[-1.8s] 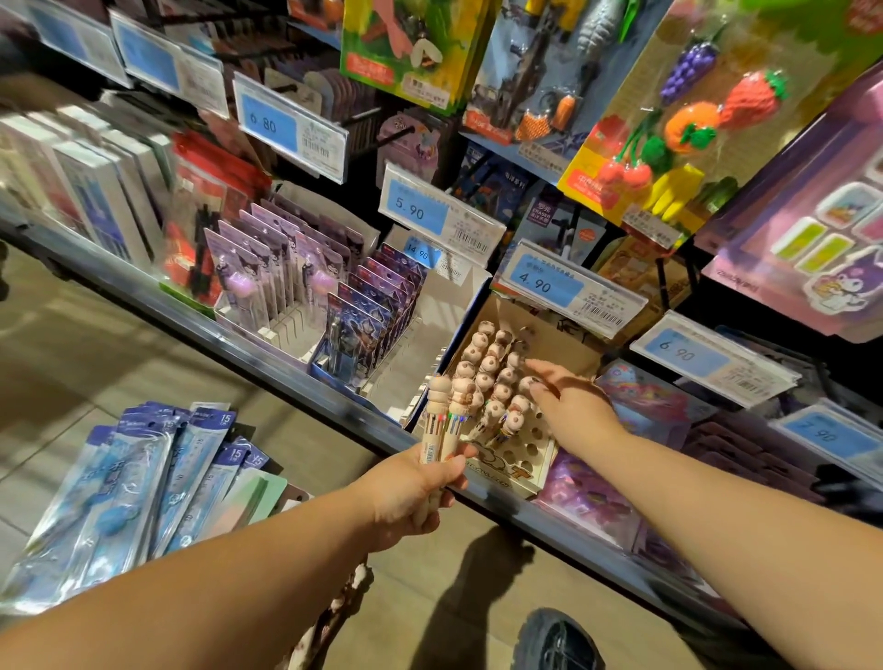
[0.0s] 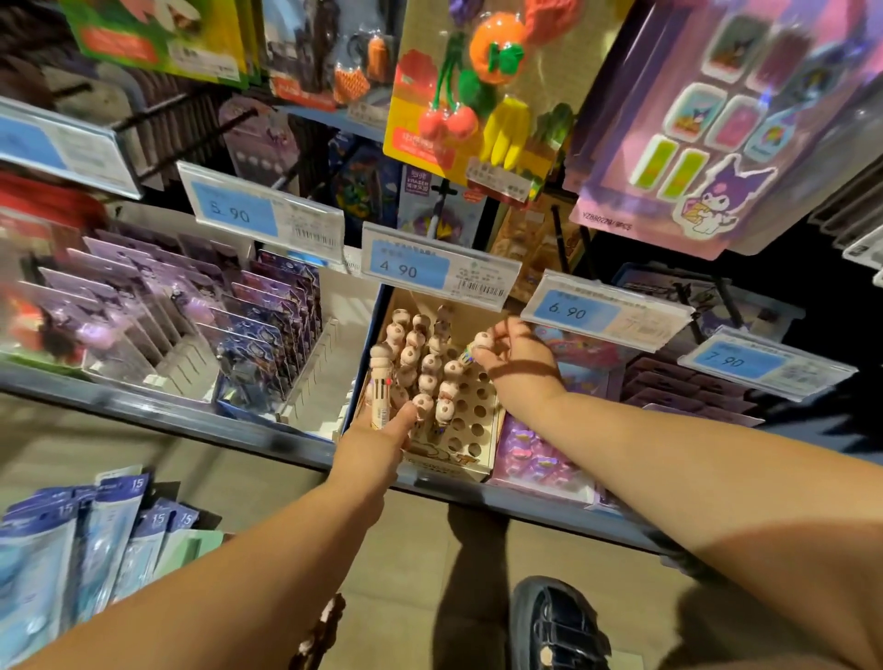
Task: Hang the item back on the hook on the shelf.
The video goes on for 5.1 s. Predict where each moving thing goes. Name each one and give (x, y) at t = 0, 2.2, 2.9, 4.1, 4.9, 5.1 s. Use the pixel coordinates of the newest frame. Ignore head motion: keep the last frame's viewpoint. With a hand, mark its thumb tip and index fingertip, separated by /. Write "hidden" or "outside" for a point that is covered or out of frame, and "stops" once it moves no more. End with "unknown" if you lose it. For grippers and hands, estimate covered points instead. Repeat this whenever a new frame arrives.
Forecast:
cream multicolor pen: (379, 394) hidden (482, 331) hidden hidden hidden
left hand: (410, 398)/(405, 407) (434, 423)/(425, 368) (430, 430)/(423, 373) outside/(236, 660) (273, 636)/(262, 600) (281, 647)/(275, 599)

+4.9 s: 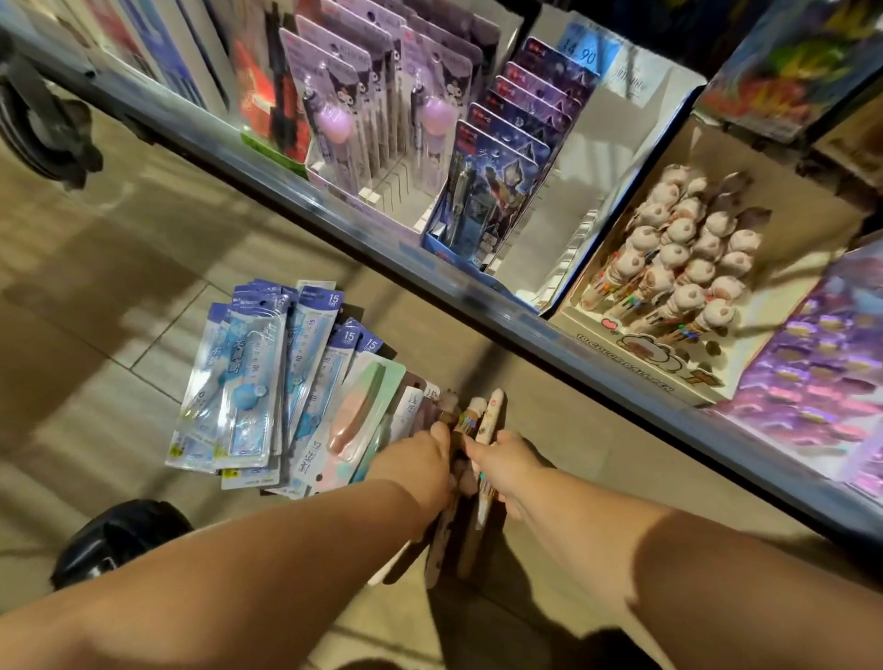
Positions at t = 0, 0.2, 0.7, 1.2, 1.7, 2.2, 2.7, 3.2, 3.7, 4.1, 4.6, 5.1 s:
brown multicolor pen: (470, 532) (470, 532) (500, 517) (493, 511) (507, 527) (502, 534) hidden hidden hidden hidden hidden outside
cream multicolor pen: (487, 431) (489, 431) (492, 421) (486, 420) (489, 432) (468, 404) (537, 225) (811, 163) (869, 227) (759, 346) (739, 342) (689, 371)
brown multicolor pen: (466, 426) (466, 426) (466, 426) (461, 433) (465, 446) (441, 420) (484, 280) (538, 254) (575, 262) (632, 276) (636, 291) (617, 321)
cream multicolor pen: (400, 553) (401, 556) (404, 532) (407, 508) (415, 486) (418, 429) (452, 302) (519, 268) (566, 279) (637, 309) (643, 332) (612, 365)
left hand: (445, 473)/(435, 438) (450, 485)/(446, 442) (437, 492)/(442, 448) (441, 491)/(434, 449) (434, 456)/(423, 452) (429, 380)/(436, 386) (553, 190)/(553, 204) (758, 192)/(615, 120) (768, 265)/(690, 178) outside/(770, 184) (826, 339)/(786, 269) (737, 358)/(739, 312)
right hand: (449, 433)/(472, 447) (458, 449)/(466, 452) (458, 433)/(473, 438) (464, 425)/(467, 429) (464, 441)/(464, 438) (437, 427)/(436, 410) (493, 276)/(487, 176) (766, 42)/(767, 74) unknown

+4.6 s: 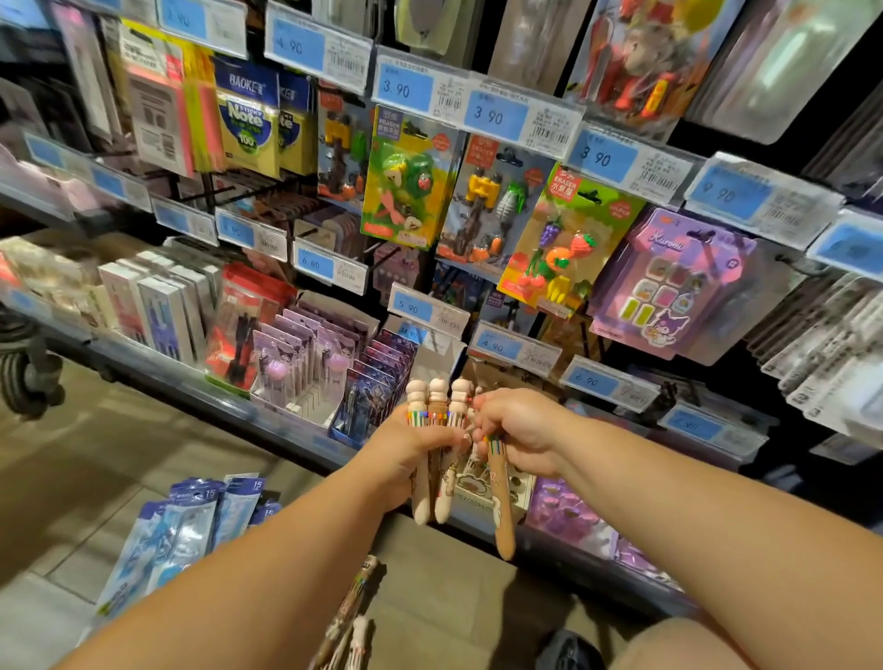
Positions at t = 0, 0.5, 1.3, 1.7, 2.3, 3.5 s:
brown multicolor pen: (501, 490) (518, 494) (528, 461) (517, 459) (521, 445) hidden
cream multicolor pen: (451, 449) (450, 470) (455, 467) (450, 463) (462, 469) (540, 419)
brown multicolor pen: (436, 442) (437, 461) (442, 460) (438, 461) (450, 463) (457, 474)
cream multicolor pen: (418, 450) (419, 473) (427, 470) (424, 469) (434, 474) (441, 484)
left hand: (464, 440)/(466, 421) (463, 460)/(464, 442) (464, 451)/(463, 442) (459, 448)/(456, 441) (467, 456)/(467, 446) (474, 464)/(468, 450)
right hand: (484, 433)/(473, 416) (501, 440)/(518, 441) (532, 442)/(533, 442) (523, 433)/(522, 440) (520, 433)/(518, 433) (557, 398)/(559, 411)

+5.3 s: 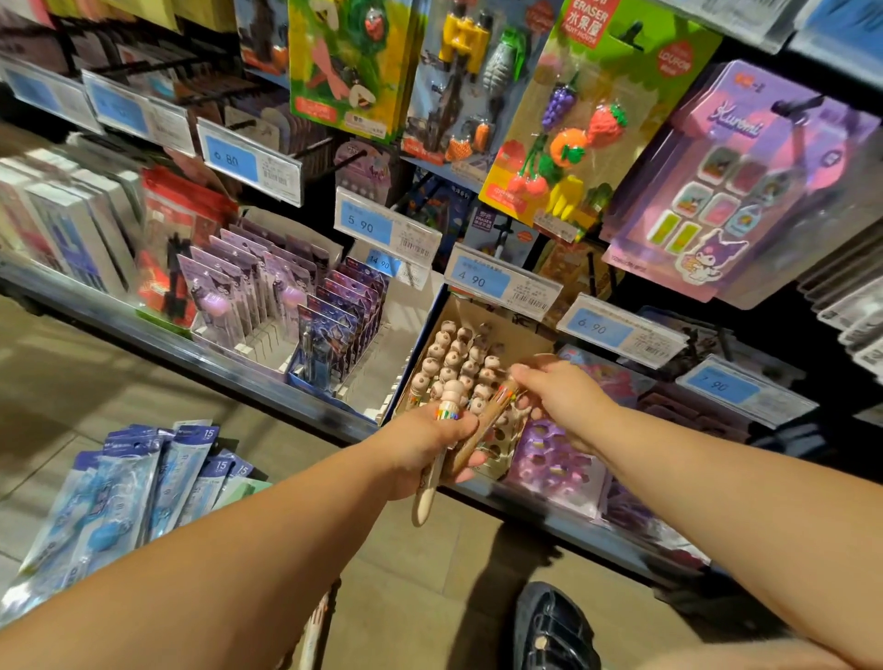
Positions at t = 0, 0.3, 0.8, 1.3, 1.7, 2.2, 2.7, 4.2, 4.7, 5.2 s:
brown multicolor pen: (487, 419) (522, 383) (527, 373) (515, 372) (515, 369) (515, 370) (519, 368) (506, 382) hidden hidden
cream multicolor pen: (436, 453) (428, 449) (422, 438) (411, 431) (412, 431) (410, 430) (411, 431) (420, 434) (428, 443) (438, 435)
left hand: (480, 419)/(484, 420) (470, 421)/(470, 420) (461, 399)/(452, 414) (446, 382)/(449, 402) (448, 382)/(451, 402) (445, 381)/(451, 399) (447, 382)/(450, 400) (451, 384)/(458, 408) (459, 389)/(467, 418) (464, 380)/(475, 413)
right hand: (509, 369)/(505, 374) (566, 352)/(564, 361) (560, 356)/(558, 369) (516, 366)/(515, 364) (520, 359)/(514, 353) (519, 365)/(513, 363) (535, 381)/(530, 384) (518, 394)/(508, 362) (540, 415)/(510, 377) (488, 370)/(479, 369)

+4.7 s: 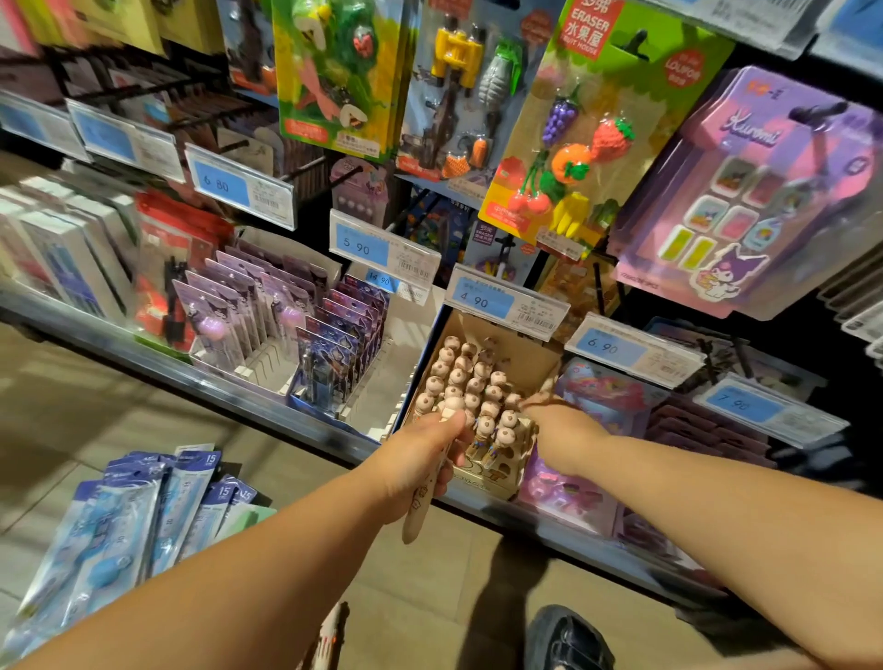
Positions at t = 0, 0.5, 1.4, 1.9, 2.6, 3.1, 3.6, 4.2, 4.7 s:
cream multicolor pen: (432, 470) (442, 460) hidden hidden (519, 385) hidden hidden hidden hidden
cream multicolor pen: (330, 637) (330, 637) (330, 637) (330, 637) (330, 637) (330, 637) (330, 637) (304, 667) (325, 643)
bunch of brown and cream pens: hidden hidden hidden hidden hidden (301, 617) (301, 617) (305, 598) (299, 602)
left hand: (463, 412)/(471, 442) (467, 402)/(480, 436) (459, 442)/(465, 394) (455, 453)/(465, 396) (452, 457)/(464, 398) (380, 496)/(389, 438) (235, 621)/(248, 613) (228, 655)/(276, 597) (225, 652)/(274, 598)
right hand: (548, 433)/(516, 393) (492, 390)/(483, 388) unknown

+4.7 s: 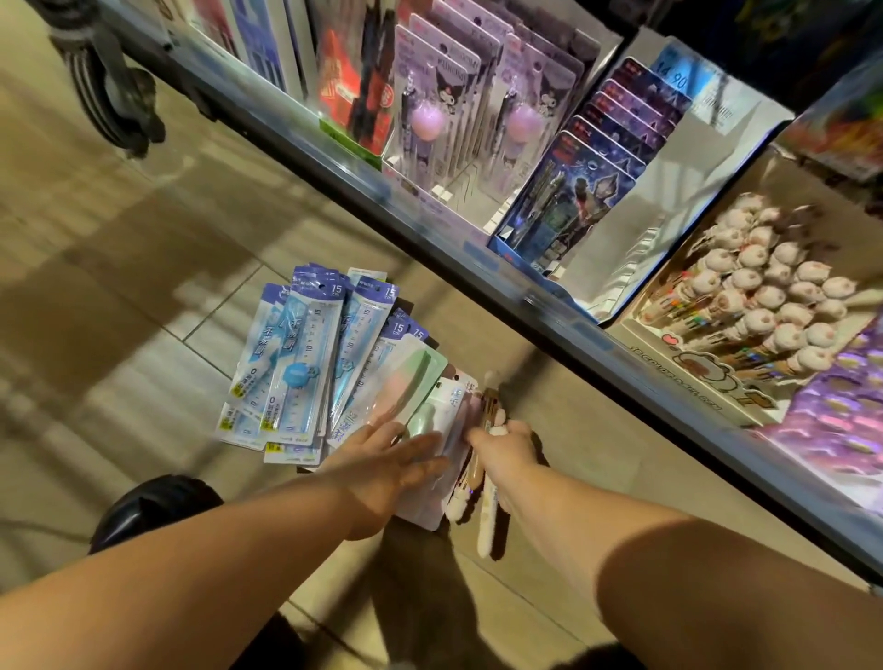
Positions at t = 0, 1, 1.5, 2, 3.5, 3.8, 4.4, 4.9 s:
cream multicolor pen: (490, 497) (487, 478) (481, 478) (490, 473) (763, 350) (768, 412) outside outside
bunch of brown and cream pens: (472, 456) (473, 424) (476, 420) (470, 422) (736, 193) (745, 286) (711, 364) (792, 374)
left hand: (409, 482)/(456, 449) (385, 483)/(438, 449) (380, 487)/(436, 452) (378, 489)/(436, 454) (838, 234)/(821, 223) (790, 316)/(814, 308) (789, 405)/(706, 367) (842, 419)/(774, 384)
right hand: (465, 434)/(493, 430) (450, 410)/(475, 410) (449, 414)/(466, 417) (449, 417)/(467, 410) (703, 116)/(663, 143) (768, 176)/(685, 246) outside outside

